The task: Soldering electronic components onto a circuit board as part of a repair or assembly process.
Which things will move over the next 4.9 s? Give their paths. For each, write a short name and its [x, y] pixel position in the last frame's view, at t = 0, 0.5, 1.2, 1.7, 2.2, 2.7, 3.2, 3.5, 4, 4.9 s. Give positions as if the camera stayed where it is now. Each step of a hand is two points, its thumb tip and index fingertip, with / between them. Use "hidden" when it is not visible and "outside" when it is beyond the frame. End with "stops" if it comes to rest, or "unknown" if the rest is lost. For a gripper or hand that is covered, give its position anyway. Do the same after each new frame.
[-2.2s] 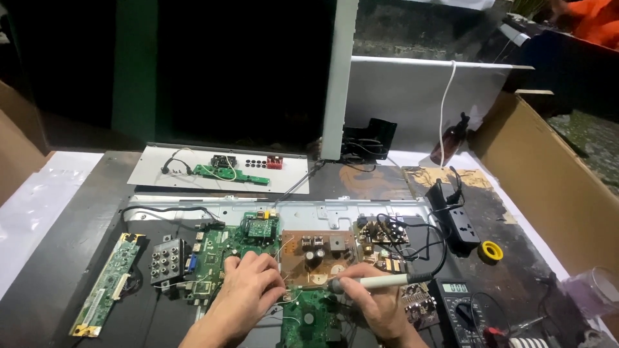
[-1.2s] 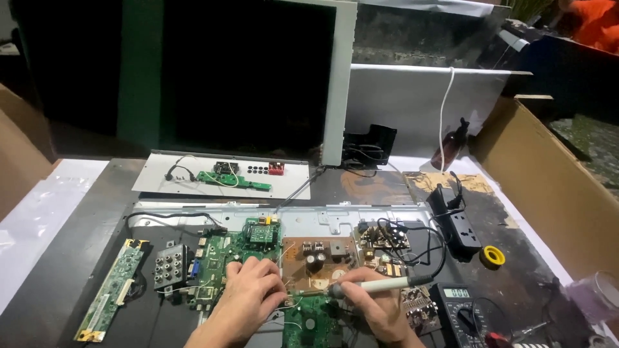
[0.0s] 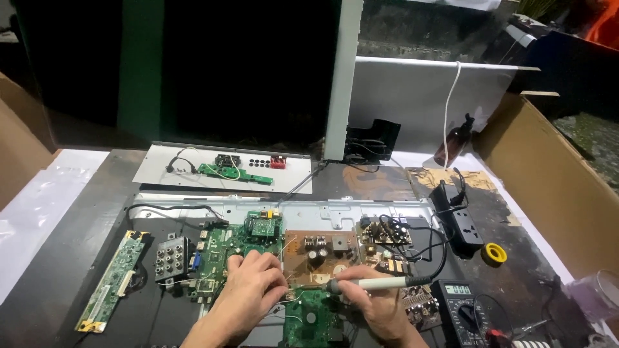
left hand: [288, 289]/[281, 292] [288, 289]/[282, 293] [288, 289]/[281, 293] [289, 289]/[284, 288] [294, 304]/[286, 301] [296, 300]/[285, 304] [295, 299]/[283, 307] stops
right hand: [341, 285]/[336, 283] [351, 278]/[341, 279] [344, 281]/[338, 280] [354, 280]/[344, 281] [354, 275]/[346, 281] stops

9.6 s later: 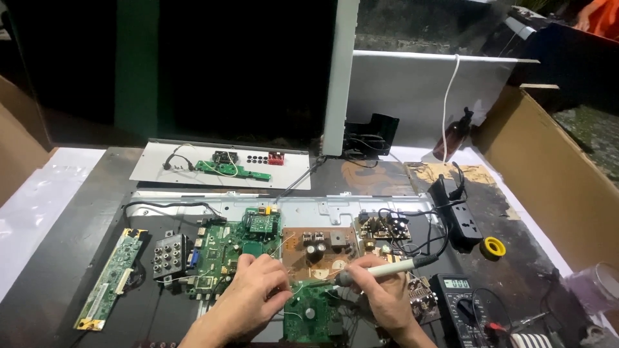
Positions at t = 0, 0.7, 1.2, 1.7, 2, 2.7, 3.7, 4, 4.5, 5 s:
white-handled soldering iron: [381, 271] [383, 271] [382, 272] [377, 286] [378, 277] stops
right hand: [352, 268]/[346, 276] [353, 269]/[345, 277] [353, 271]/[346, 277] [339, 287]/[335, 290] [342, 281]/[339, 275] [346, 279]/[340, 279] [346, 274]/[340, 276] [345, 277]/[339, 279] [345, 274]/[340, 274] [348, 273]/[342, 274]

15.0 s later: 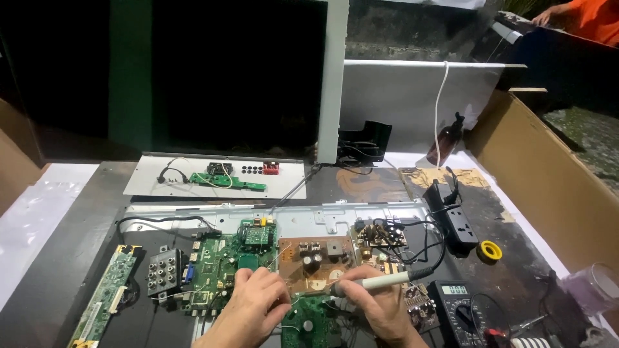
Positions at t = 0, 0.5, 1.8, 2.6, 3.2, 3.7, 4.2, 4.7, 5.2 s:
white-handled soldering iron: [377, 282] [377, 282] [379, 282] [374, 287] [372, 296] [374, 294] [380, 288] [379, 287] [369, 288]
left hand: [291, 303]/[282, 309] [290, 303]/[282, 311] [285, 291]/[281, 290] [286, 300]/[284, 304] [285, 303]/[288, 302] [285, 298]/[286, 302] [285, 301]/[287, 301] [286, 299]/[287, 302] [281, 295]/[277, 288]
right hand: [343, 284]/[338, 288] [342, 284]/[338, 289] [348, 284]/[339, 286] [344, 287]/[335, 289] [340, 299]/[333, 301] [341, 297]/[334, 298] [350, 289]/[344, 296] [349, 287]/[342, 292] [345, 287]/[332, 280]

